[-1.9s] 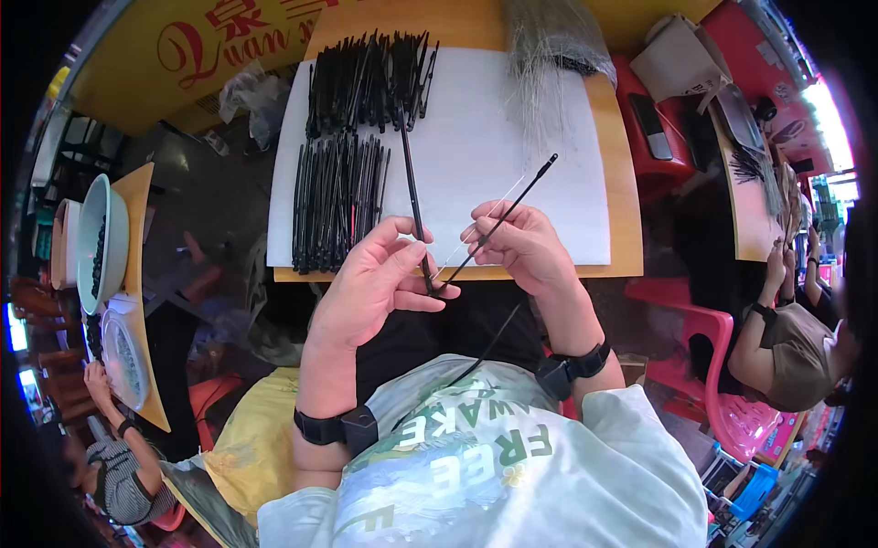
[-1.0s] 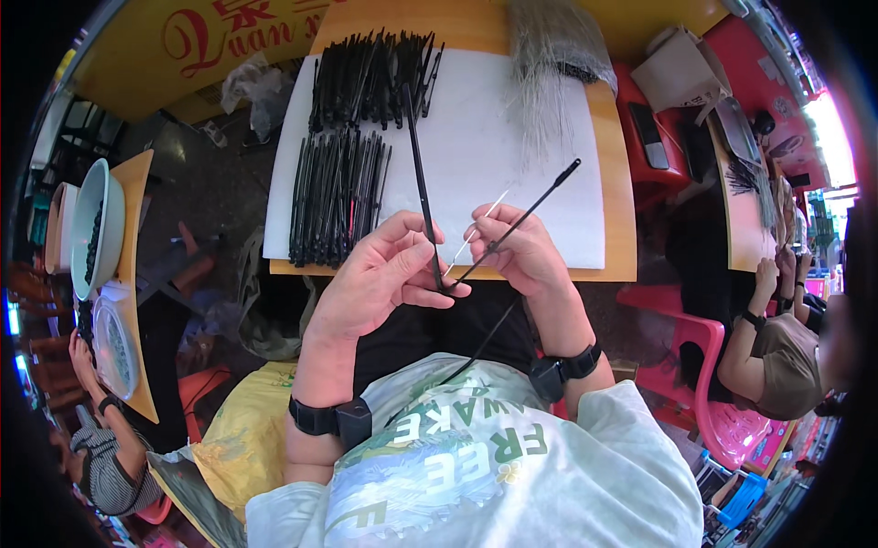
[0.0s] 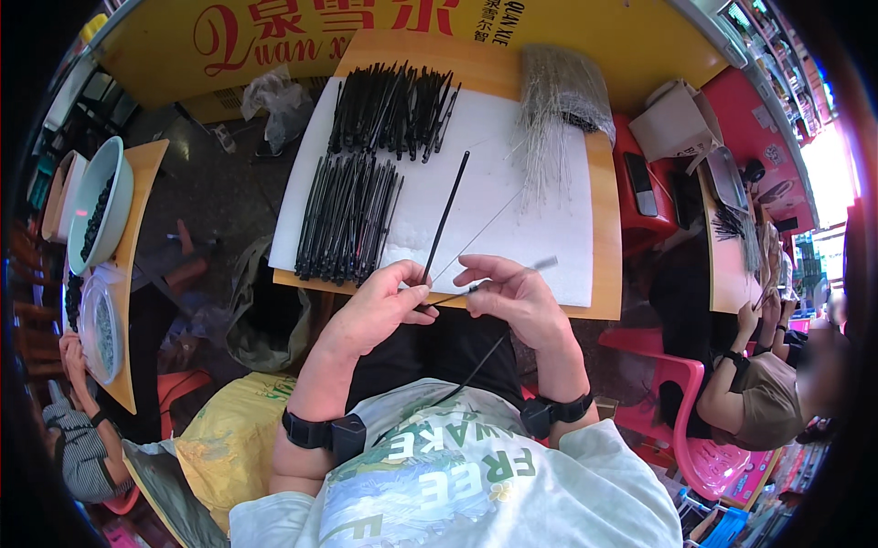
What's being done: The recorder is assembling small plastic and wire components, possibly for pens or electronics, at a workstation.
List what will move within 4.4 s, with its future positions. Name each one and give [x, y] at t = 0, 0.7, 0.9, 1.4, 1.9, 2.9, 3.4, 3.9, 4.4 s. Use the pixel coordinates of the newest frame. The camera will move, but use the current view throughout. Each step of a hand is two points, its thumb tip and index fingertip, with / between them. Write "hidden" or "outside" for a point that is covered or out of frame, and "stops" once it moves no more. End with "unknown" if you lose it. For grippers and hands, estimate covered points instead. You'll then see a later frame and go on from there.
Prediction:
black hinged umbrella rib: [431, 269] [450, 271] [451, 267] [454, 258] [321, 214] hidden hidden hidden hidden
thin silver wire: [477, 236] [492, 254] [489, 254] [474, 249] hidden hidden hidden hidden hidden
black hinged umbrella rib: hidden hidden hidden hidden hidden [454, 224] [446, 253] [448, 269] [435, 264]
left hand: [428, 286]/[434, 287] [438, 290]/[440, 294] [447, 287]/[439, 297] [446, 280]/[443, 281] [342, 248]/[336, 241] [444, 240]/[450, 240] [439, 246]/[443, 244] [442, 259]/[450, 256] unknown
right hand: [475, 293]/[465, 258] [482, 258]/[473, 257] [477, 262]/[475, 253] [469, 246]/[468, 226] [434, 163]/[439, 152] [452, 275]/[452, 269] [466, 272]/[470, 268] [572, 151]/[565, 139] [566, 156]/[558, 148]

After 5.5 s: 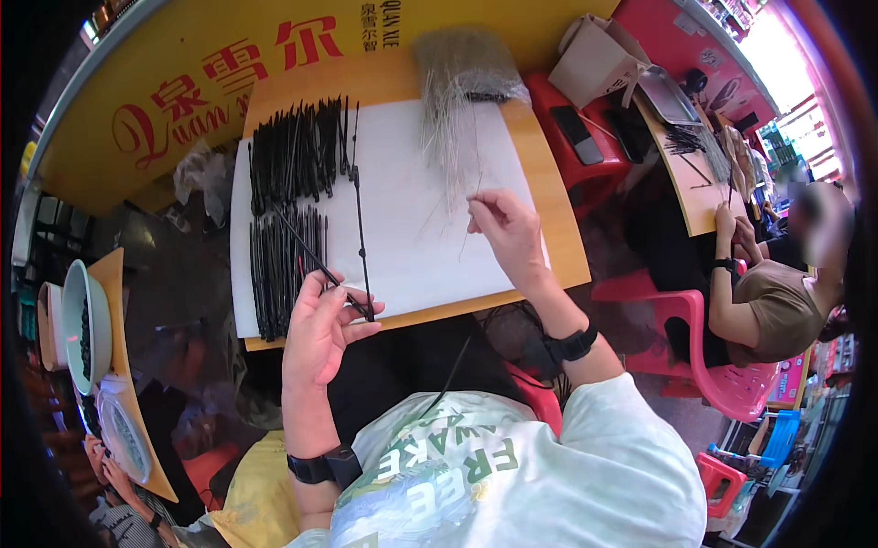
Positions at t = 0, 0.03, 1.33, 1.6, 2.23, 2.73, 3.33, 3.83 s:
black hinged umbrella rib: [346, 292] [347, 292] [374, 302] [375, 307] [376, 314] [383, 311] [371, 300] [389, 299]
thin silver wire: [472, 216] [473, 218] [413, 256] [407, 264] [403, 272] [407, 263] [416, 251] [433, 258]
left hand: [339, 285]/[342, 276] [341, 287]/[343, 277] [365, 297]/[382, 294] [366, 299]/[384, 298] [368, 308]/[386, 309] [374, 307]/[392, 306] [381, 306]/[384, 303] [395, 318]/[398, 316]
right hand: [472, 207]/[472, 201] [471, 212]/[471, 206] [412, 254]/[412, 251] [406, 261]/[407, 258] [403, 268]/[401, 264] [406, 262]/[404, 259] [425, 272]/[412, 246] [424, 274]/[420, 274]

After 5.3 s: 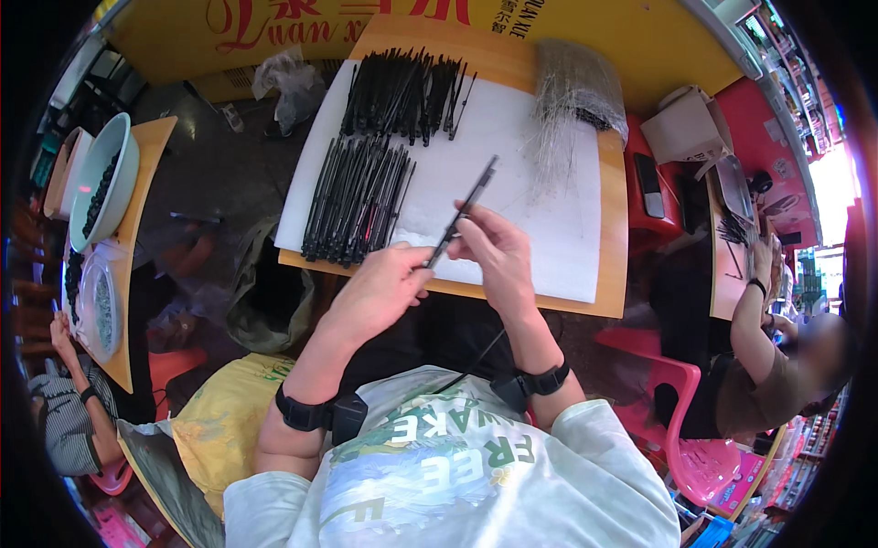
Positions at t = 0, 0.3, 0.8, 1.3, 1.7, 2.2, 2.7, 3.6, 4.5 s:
black hinged umbrella rib: [457, 222] [326, 193] hidden hidden hidden hidden hidden hidden hidden
black hinged umbrella rib: [464, 105] [464, 105] [467, 101] [467, 149] [459, 211] [455, 246] [445, 248] [460, 262] [470, 265]
thin silver wire: hidden hidden hidden hidden hidden hidden [518, 181] [505, 242] [501, 240]
left hand: [431, 269]/[435, 261] [338, 233]/[332, 210] [333, 224]/[328, 209] [390, 219]/[392, 209] [453, 238]/[456, 240] [444, 233]/[448, 232] [433, 233]/[440, 234] [454, 244]/[459, 244] [463, 252]/[471, 251]
right hand: [463, 220]/[456, 203] [436, 168]/[438, 151] [451, 134]/[461, 121] [464, 183]/[461, 183] [462, 282]/[468, 269] [480, 254]/[485, 250] [521, 205]/[518, 199] [526, 225]/[518, 221] [505, 232]/[499, 234]

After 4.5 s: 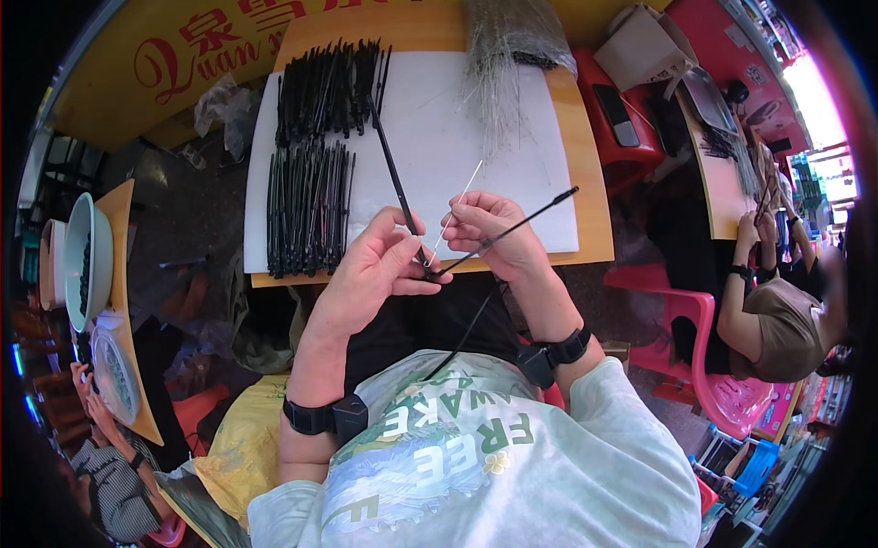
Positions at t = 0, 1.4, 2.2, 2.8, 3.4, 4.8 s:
black hinged umbrella rib: [417, 247] [396, 242] [418, 244] [426, 243] [437, 234] hidden
left hand: [411, 234]/[421, 230] [406, 249]/[413, 248] [429, 253]/[433, 257] [434, 254]/[435, 256] [438, 252]/[437, 258] [328, 246]/[320, 221]
right hand: [457, 200]/[453, 204] [469, 229]/[452, 211] [465, 206]/[464, 207] [464, 209]/[459, 213] [461, 214]/[457, 213] [375, 105]/[385, 91]

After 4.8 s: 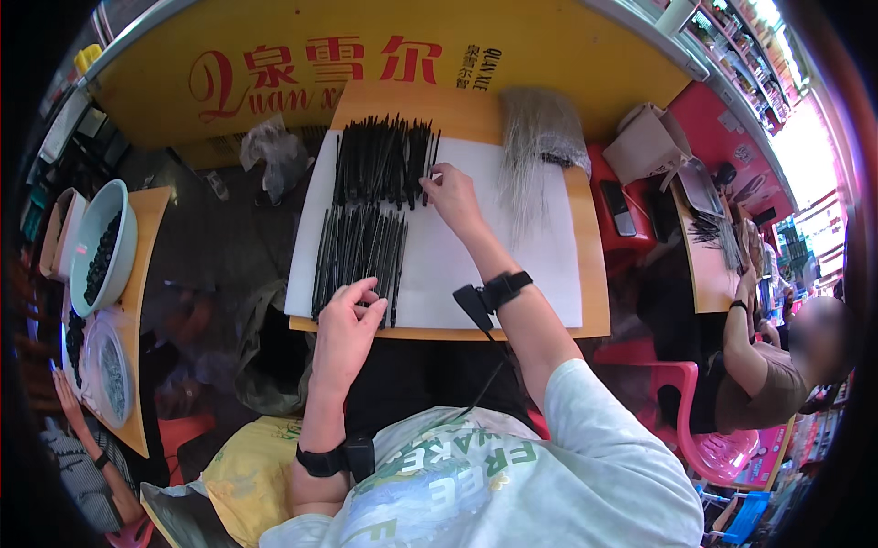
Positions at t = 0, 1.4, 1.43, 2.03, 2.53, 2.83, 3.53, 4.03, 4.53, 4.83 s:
black hinged umbrella rib: [428, 171] [441, 304] [440, 306] [436, 309] [436, 303] [437, 304] [453, 316] [459, 311] stops
thin silver wire: hidden hidden hidden [520, 260] [575, 234] [562, 235] [495, 280] [493, 282] [494, 284] [509, 276]
left hand: [378, 302]/[370, 279] [435, 285]/[436, 282] [435, 286]/[436, 283] [431, 290]/[435, 288] [434, 298]/[436, 289] [436, 295]/[438, 286] [447, 297]/[454, 291] [451, 297]/[461, 290] stops
right hand: [423, 182]/[431, 171] [479, 285]/[474, 285] [492, 275]/[488, 272] [522, 272]/[518, 264] [584, 228]/[579, 225] [569, 226]/[563, 224] [509, 265]/[499, 262] [503, 272]/[493, 269] [505, 270]/[496, 267] [522, 261]/[511, 258]

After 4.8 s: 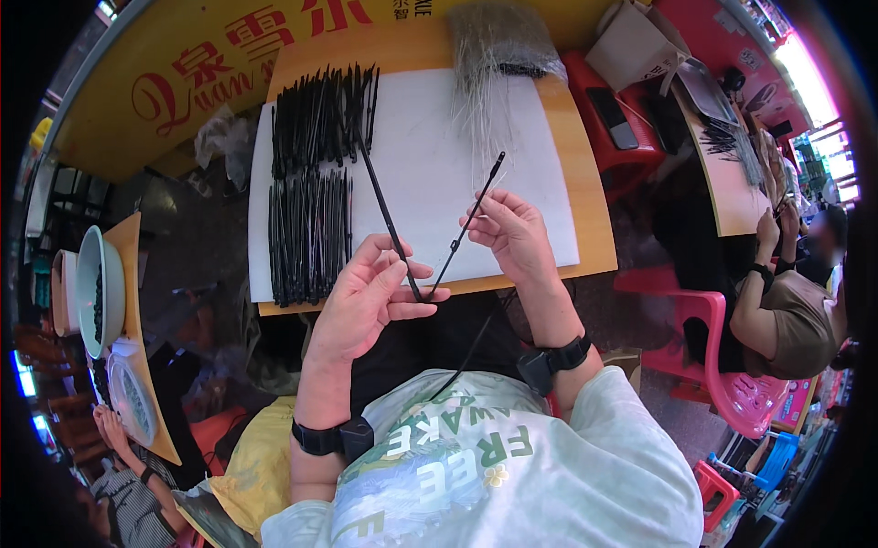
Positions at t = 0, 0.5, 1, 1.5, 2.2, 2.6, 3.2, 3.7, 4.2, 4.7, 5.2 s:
black hinged umbrella rib: [410, 274] [409, 274] [411, 278] [411, 288] [411, 273] [405, 270] [424, 262] [432, 263] [437, 261] [411, 248] [267, 231]
thin silver wire: [475, 216] [459, 239] [448, 249] [441, 257] [471, 230] [462, 222] [481, 226] [475, 231] [466, 237] [424, 231] hidden
left hand: [396, 257]/[407, 249] [395, 259]/[405, 245] [396, 263]/[407, 249] [395, 268]/[406, 258] [426, 280]/[429, 277] [422, 275]/[424, 272] [432, 278]/[434, 274] [442, 274]/[441, 277] [445, 272]/[443, 288] [413, 274]/[421, 281] [279, 253]/[272, 243]
right hand: [486, 197]/[475, 195] [475, 211]/[463, 209] [465, 218]/[454, 217] [456, 225]/[445, 225] [484, 212]/[473, 209] [472, 244]/[457, 225] [471, 234]/[463, 237] [463, 237]/[460, 231] [460, 235]/[455, 228] [419, 230]/[412, 216] [374, 221]/[383, 200]

